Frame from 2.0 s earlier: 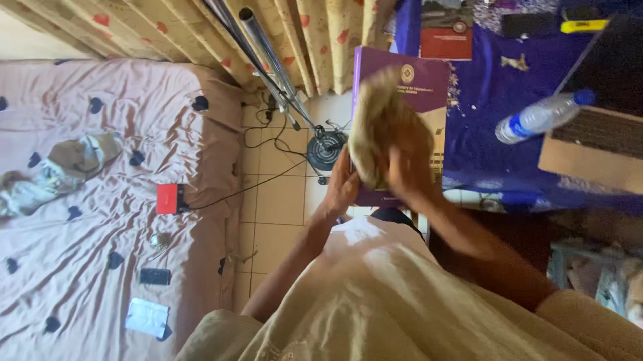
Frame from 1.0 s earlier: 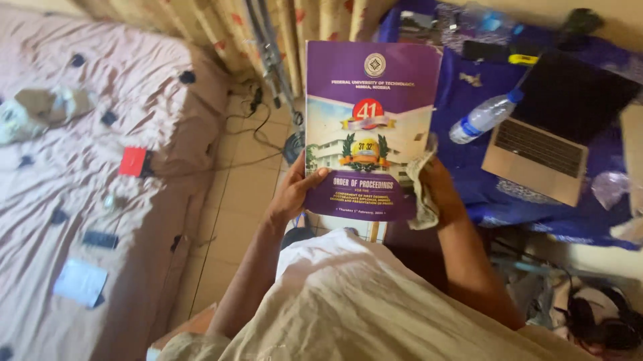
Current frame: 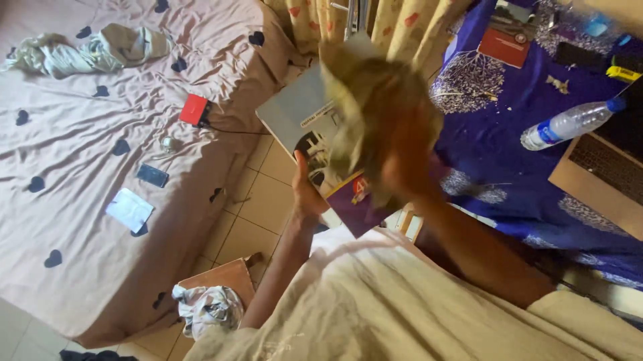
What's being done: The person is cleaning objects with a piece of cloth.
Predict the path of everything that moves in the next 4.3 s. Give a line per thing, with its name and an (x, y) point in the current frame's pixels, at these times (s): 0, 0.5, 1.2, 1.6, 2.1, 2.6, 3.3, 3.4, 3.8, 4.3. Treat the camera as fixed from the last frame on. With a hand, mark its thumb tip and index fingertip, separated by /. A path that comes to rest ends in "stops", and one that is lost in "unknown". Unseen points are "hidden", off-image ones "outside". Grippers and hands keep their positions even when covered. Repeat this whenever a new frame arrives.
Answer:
olive-beige cleaning cloth: (370, 105) (261, 121) (335, 117) (385, 99) (325, 131) (355, 94) (276, 194) (256, 204) (231, 215) (181, 204)
large purple book: (342, 140) (369, 141) (338, 113) (336, 125) (373, 129) (337, 147) (259, 139) (254, 144) (212, 170) (126, 255)
left hand: (296, 154)/(333, 143) (300, 151)/(326, 141) (281, 131)/(321, 118) (292, 140)/(330, 127) (308, 136)/(342, 128) (293, 154)/(325, 147) (211, 192)/(201, 156) (197, 195)/(191, 177) (173, 210)/(193, 204) (95, 275)/(101, 283)
right hand: (376, 134)/(382, 95) (298, 148)/(277, 124) (322, 174)/(319, 137) (367, 151)/(370, 119) (338, 167)/(328, 138) (368, 114)/(360, 98) (285, 154)/(272, 164) (266, 167)/(255, 178) (205, 201)/(205, 210) (161, 196)/(167, 199)

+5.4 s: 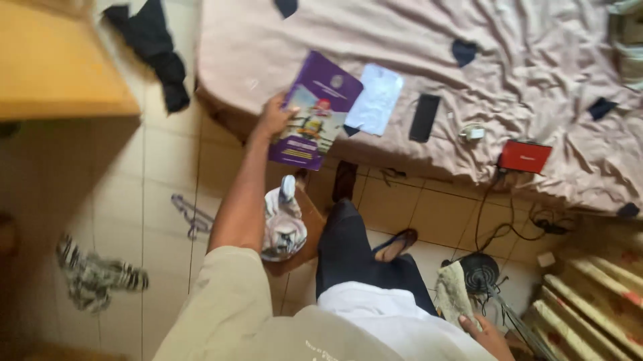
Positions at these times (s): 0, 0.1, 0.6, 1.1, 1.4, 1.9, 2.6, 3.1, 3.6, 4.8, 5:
olive-beige cleaning cloth: (454, 296) (451, 297) (439, 295) outside outside outside outside outside outside outside outside
large purple book: (315, 111) (312, 99) (312, 74) (312, 74) (312, 74) hidden hidden hidden hidden hidden hidden
left hand: (298, 109)/(297, 94) (281, 95)/(279, 74) (345, 156)/(348, 147) (530, 297)/(565, 292) outside outside outside outside outside outside outside
right hand: (461, 313)/(466, 319) (461, 317)/(463, 319) (447, 321)/(453, 318) outside outside outside outside outside outside outside outside

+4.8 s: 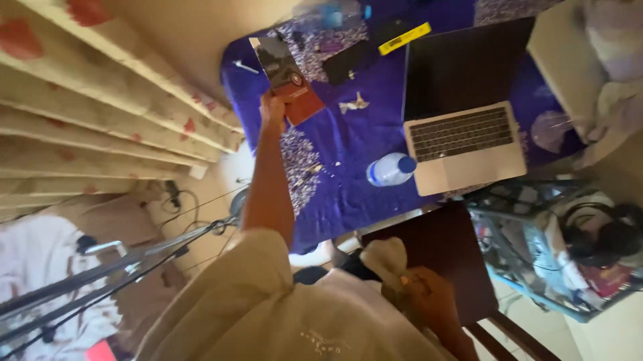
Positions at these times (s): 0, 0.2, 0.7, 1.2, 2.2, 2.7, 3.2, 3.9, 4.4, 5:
olive-beige cleaning cloth: (390, 269) (398, 281) (296, 287) outside outside (244, 306) (266, 311) (329, 306) outside outside
red and grey booklet with black back: (287, 80) (299, 130) (333, 255) (303, 347) outside outside outside (271, 322) (258, 262) (248, 307)
left hand: (281, 97)/(281, 88) (266, 145)/(289, 143) (285, 292)/(308, 270) outside outside outside outside outside (273, 331)/(260, 312) outside/(240, 349)
right hand: (403, 279)/(406, 278) (398, 281)/(408, 276) (311, 350)/(291, 322) outside outside (263, 326)/(240, 312) (268, 330)/(255, 306) (308, 320)/(316, 306) outside outside

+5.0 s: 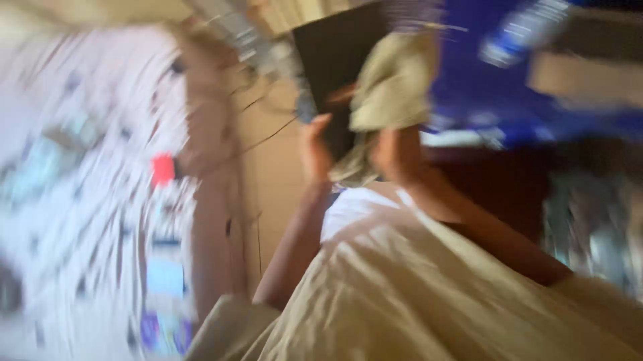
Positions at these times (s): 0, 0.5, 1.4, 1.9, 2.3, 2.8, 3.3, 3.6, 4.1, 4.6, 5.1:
olive-beige cleaning cloth: (392, 88) (244, 160) (248, 166) (195, 189) (231, 301) (211, 301) (190, 310) (161, 333) (176, 300) (238, 208) (220, 231)
red and grey booklet with black back: (347, 85) (272, 115) (242, 144) (241, 203) (209, 312) (194, 312) (158, 335) (127, 349) outside (178, 350) (180, 347)
left hand: (318, 126)/(326, 118) (227, 168)/(252, 134) (233, 204)/(247, 150) (234, 224)/(233, 201) (216, 356)/(217, 319) (208, 332)/(199, 336) outside outside/(175, 358) outside outside (245, 301)/(244, 299)
right hand: (373, 113)/(378, 82) (268, 199)/(254, 180) (284, 178)/(258, 177) (213, 198)/(198, 196) (255, 290)/(247, 298) (191, 322)/(177, 321) (165, 336)/(173, 330) (126, 353)/(134, 355) (170, 307)/(173, 296) (236, 206)/(243, 198) (258, 194)/(263, 188)

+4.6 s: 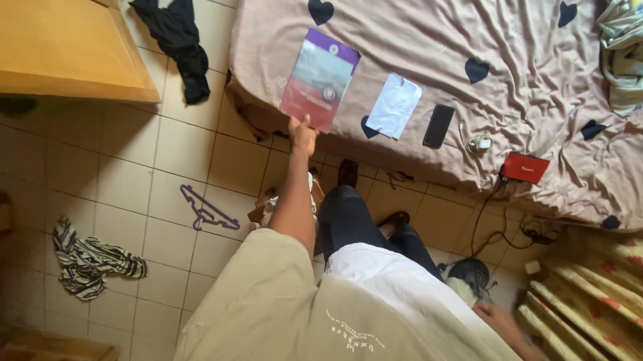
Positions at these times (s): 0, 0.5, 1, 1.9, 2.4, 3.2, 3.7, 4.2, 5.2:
olive-beige cleaning cloth: (462, 294) (469, 304) (479, 319) outside outside outside outside outside outside
left hand: (309, 114)/(303, 105) (338, 208)/(340, 203) (436, 229)/(440, 222) outside outside outside outside outside outside
right hand: (473, 309)/(472, 312) (469, 335)/(467, 331) (485, 356)/(487, 338) outside outside outside outside outside outside

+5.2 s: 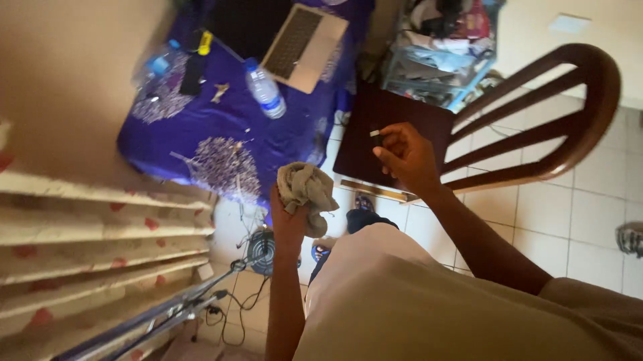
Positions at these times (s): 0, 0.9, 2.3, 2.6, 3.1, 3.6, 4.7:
olive-beige cleaning cloth: (305, 193) (392, 114) (367, 125) (332, 162) (323, 173) (316, 160) (425, 269)
clear water bottle with blue cap and label: (264, 89) (264, 89) (264, 89) (264, 89) (264, 89) (264, 89) (268, 191)
small white stick-shaped item: (376, 133) (428, 82) hidden hidden hidden hidden hidden
left hand: (308, 203)/(291, 180) (390, 121)/(373, 101) (368, 134)/(350, 115) (334, 173)/(313, 152) (333, 180)/(301, 165) (324, 159)/(299, 156) (427, 265)/(416, 287)
right hand: (376, 152)/(381, 135) (444, 57)/(442, 60) (396, 133)/(393, 139) (362, 140)/(352, 149) (337, 185)/(317, 167) (292, 50)/(292, 20) (298, 203)/(265, 195)

